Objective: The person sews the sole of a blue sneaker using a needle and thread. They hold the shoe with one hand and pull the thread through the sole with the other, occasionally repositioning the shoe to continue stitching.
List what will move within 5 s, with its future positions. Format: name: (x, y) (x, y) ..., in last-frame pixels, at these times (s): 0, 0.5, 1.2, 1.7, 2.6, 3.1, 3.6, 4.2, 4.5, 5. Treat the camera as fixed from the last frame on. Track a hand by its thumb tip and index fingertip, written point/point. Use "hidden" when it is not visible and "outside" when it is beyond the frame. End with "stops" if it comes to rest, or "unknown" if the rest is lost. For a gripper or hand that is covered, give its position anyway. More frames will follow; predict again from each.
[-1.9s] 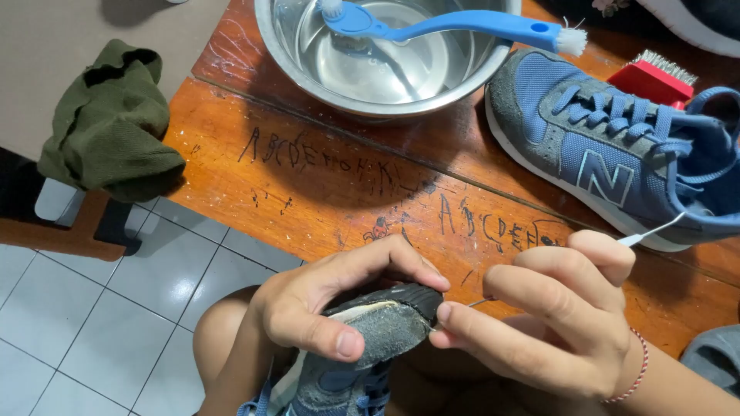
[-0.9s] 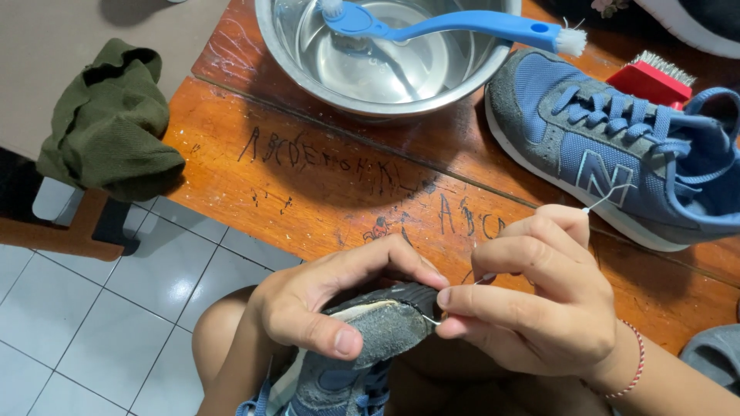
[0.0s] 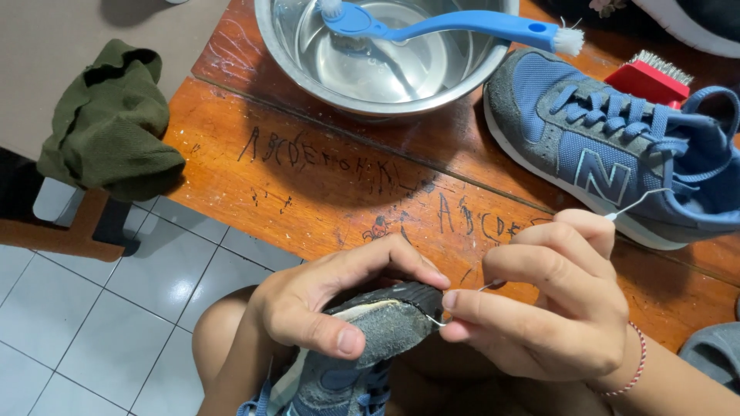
hooked metal needle tool: (486, 287) (479, 292) (482, 285) (481, 285) (478, 292) (481, 287) (478, 290) (480, 290) (479, 292) (473, 296)
right hand: (450, 327)/(453, 297) (442, 330)/(443, 303) (442, 321)/(444, 292) (442, 323)/(441, 294) (437, 323)/(441, 300) (443, 322)/(443, 295) (434, 320)/(440, 299) (438, 326)/(442, 297) (435, 323)/(442, 302) (438, 321)/(436, 304)

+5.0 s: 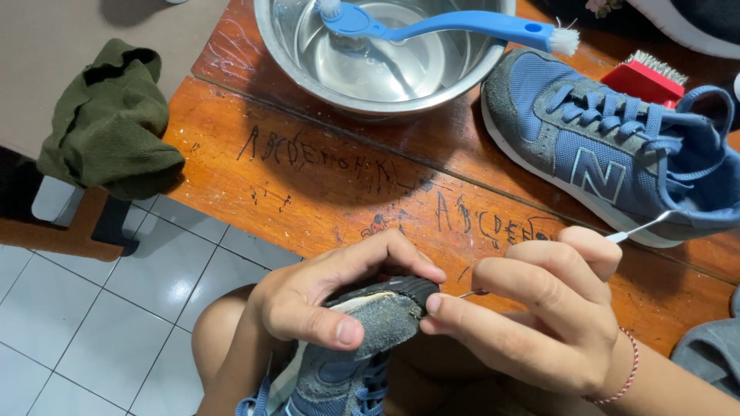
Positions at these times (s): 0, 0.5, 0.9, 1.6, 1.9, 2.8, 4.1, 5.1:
blue sneaker: (348, 352) (348, 352) (350, 359) (351, 356) (350, 355) (351, 358) outside outside
hooked metal needle tool: (472, 294) (479, 289) (470, 298) (482, 285) (480, 285) (484, 280) (490, 319) outside
left hand: (354, 337)/(436, 278) (354, 337)/(435, 278) (355, 342)/(438, 281) (355, 338)/(437, 279) (355, 337)/(437, 279) (356, 342)/(436, 280) (371, 361)/(449, 285) outside/(377, 360)
right hand: (436, 319)/(434, 302) (439, 321)/(440, 294) (432, 325)/(428, 308) (440, 313)/(444, 290) (441, 316)/(444, 293) (442, 313)/(445, 285) (426, 382)/(404, 319) outside

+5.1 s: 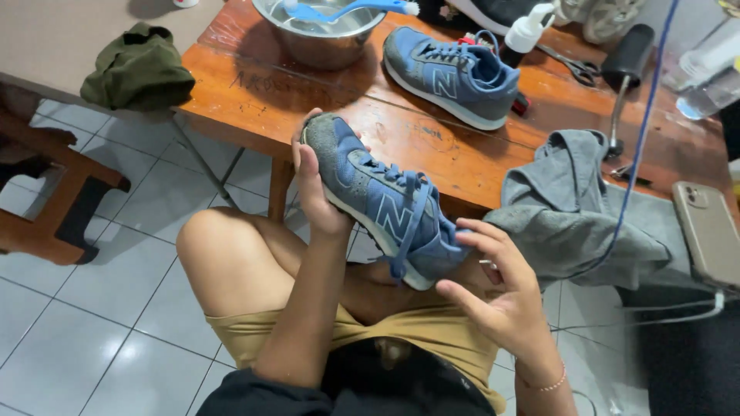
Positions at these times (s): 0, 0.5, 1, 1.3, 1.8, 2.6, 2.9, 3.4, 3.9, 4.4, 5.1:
blue sneaker: (382, 208) (424, 201) (429, 245) (343, 261) (345, 295) (327, 259) (325, 197) (320, 94) (353, 86) (354, 96) (357, 85)
hooked metal needle tool: (488, 265) (526, 247) (516, 299) (547, 294) (445, 250) (479, 172) (460, 127) (432, 38) (401, 72) (401, 77) (403, 85)
left hand: (303, 144)/(319, 114) (326, 172)/(333, 139) (395, 233)/(351, 155) (331, 247)/(324, 160) (347, 260)/(371, 205) (333, 230)/(345, 183) (332, 176)/(346, 129) (341, 133)/(335, 46) (362, 95)/(374, 65) (367, 110)/(365, 72) (369, 87)/(367, 71)
right hand: (439, 281)/(454, 239) (494, 250)/(511, 207) (484, 307)/(498, 264) (569, 308)/(535, 292) (454, 268)/(444, 266) (475, 178)/(457, 151) (460, 134)/(438, 121) (421, 42)/(409, 40) (406, 74)/(392, 74) (409, 76)/(396, 82) (380, 105)/(388, 82)

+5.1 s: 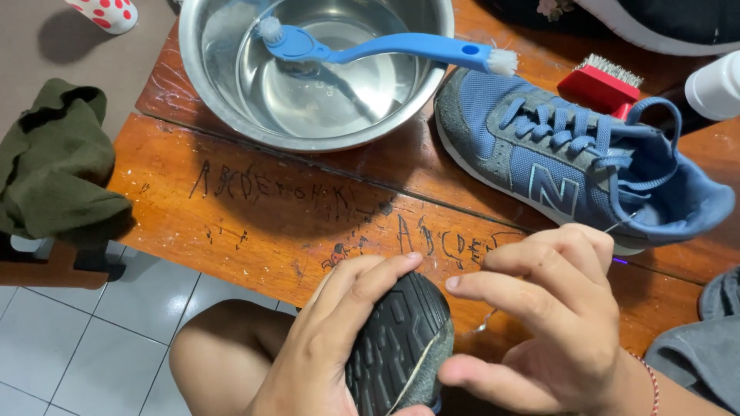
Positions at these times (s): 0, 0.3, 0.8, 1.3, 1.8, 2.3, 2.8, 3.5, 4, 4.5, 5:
blue sneaker: (400, 347) (401, 353) (401, 364) (400, 363) (402, 360) (404, 361) (407, 365) (408, 362) (402, 358) (406, 356) (408, 356)
hooked metal needle tool: (494, 312) (509, 321) (499, 329) (499, 330) (497, 319) (495, 311) (499, 317) (504, 322) (519, 298) (499, 327) (504, 325)
left hand: (430, 415)/(416, 257) (433, 413)/(412, 254) outside/(411, 260) outside/(410, 257) outside/(411, 258) outside/(412, 259) outside/(417, 263) outside/(422, 262) (429, 414)/(410, 260) outside/(410, 261) (443, 415)/(412, 261)
right hand: (446, 376)/(457, 281) (523, 340)/(501, 296) (500, 339)/(473, 347) (494, 341)/(470, 346) (496, 330)/(475, 333) (496, 322)/(469, 325) (493, 329)/(473, 329) (512, 333)/(471, 332) (514, 298)/(489, 310) (505, 347)/(471, 341) (511, 331)/(476, 334)

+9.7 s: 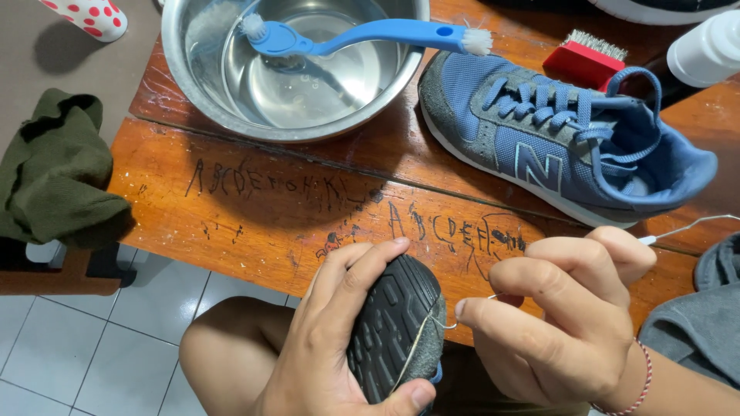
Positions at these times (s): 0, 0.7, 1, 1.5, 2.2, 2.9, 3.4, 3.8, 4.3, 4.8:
right hand: (498, 305)/(464, 308) (498, 298)/(457, 307) (497, 293)/(455, 306) (487, 296)/(454, 304) (493, 291)/(460, 304) (497, 297)/(462, 304) (503, 300)/(461, 301) (498, 293)/(460, 300) stops

